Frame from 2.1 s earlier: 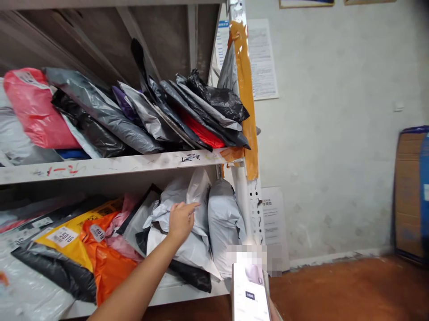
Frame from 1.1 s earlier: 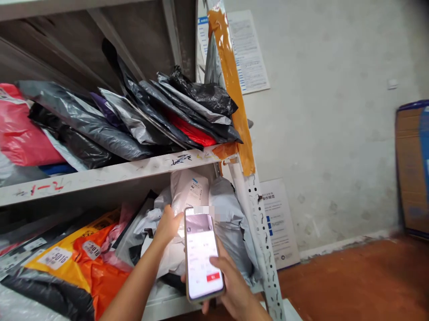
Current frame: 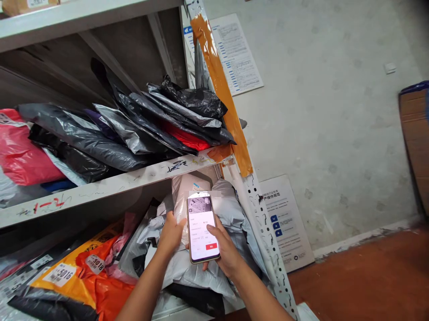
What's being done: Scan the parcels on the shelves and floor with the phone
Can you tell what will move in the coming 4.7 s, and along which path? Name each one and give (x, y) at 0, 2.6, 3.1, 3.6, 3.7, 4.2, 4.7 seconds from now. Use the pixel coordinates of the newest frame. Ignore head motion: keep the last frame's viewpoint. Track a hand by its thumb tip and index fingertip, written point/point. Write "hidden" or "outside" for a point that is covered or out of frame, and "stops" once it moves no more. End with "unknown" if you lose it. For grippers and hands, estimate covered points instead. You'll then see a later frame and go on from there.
smartphone: (202, 227) hidden hidden (258, 284) (259, 278) (253, 274) (252, 275)
glossy white plastic parcel: (184, 196) (192, 203) stops
bulky light grey mailer bag: (232, 218) (234, 242) (227, 232) (216, 223) stops
left hand: (183, 218)/(176, 213) (239, 216)/(214, 200) (209, 225)/(207, 208) (204, 228)/(201, 211) stops

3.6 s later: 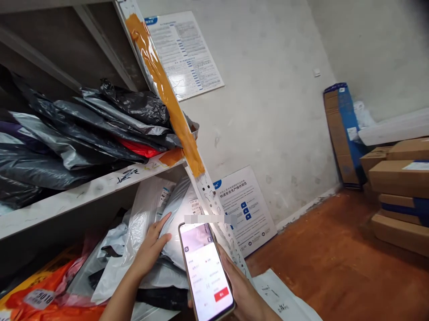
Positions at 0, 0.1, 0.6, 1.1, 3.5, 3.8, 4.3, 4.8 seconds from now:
smartphone: (206, 270) (207, 265) (203, 262) (203, 264) hidden hidden outside (243, 254)
right hand: (220, 249)/(199, 245) (220, 243)/(200, 240) (216, 241)/(197, 238) (213, 254)/(200, 236) unknown

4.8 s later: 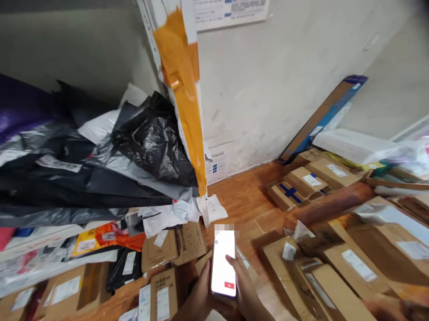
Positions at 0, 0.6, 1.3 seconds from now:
smartphone: (224, 262) (221, 281) (224, 280)
left hand: (209, 257)/(228, 260) (212, 290)/(212, 258) outside/(208, 252)
right hand: (227, 255)/(225, 248) (234, 289)/(223, 261) (235, 299)/(224, 260)

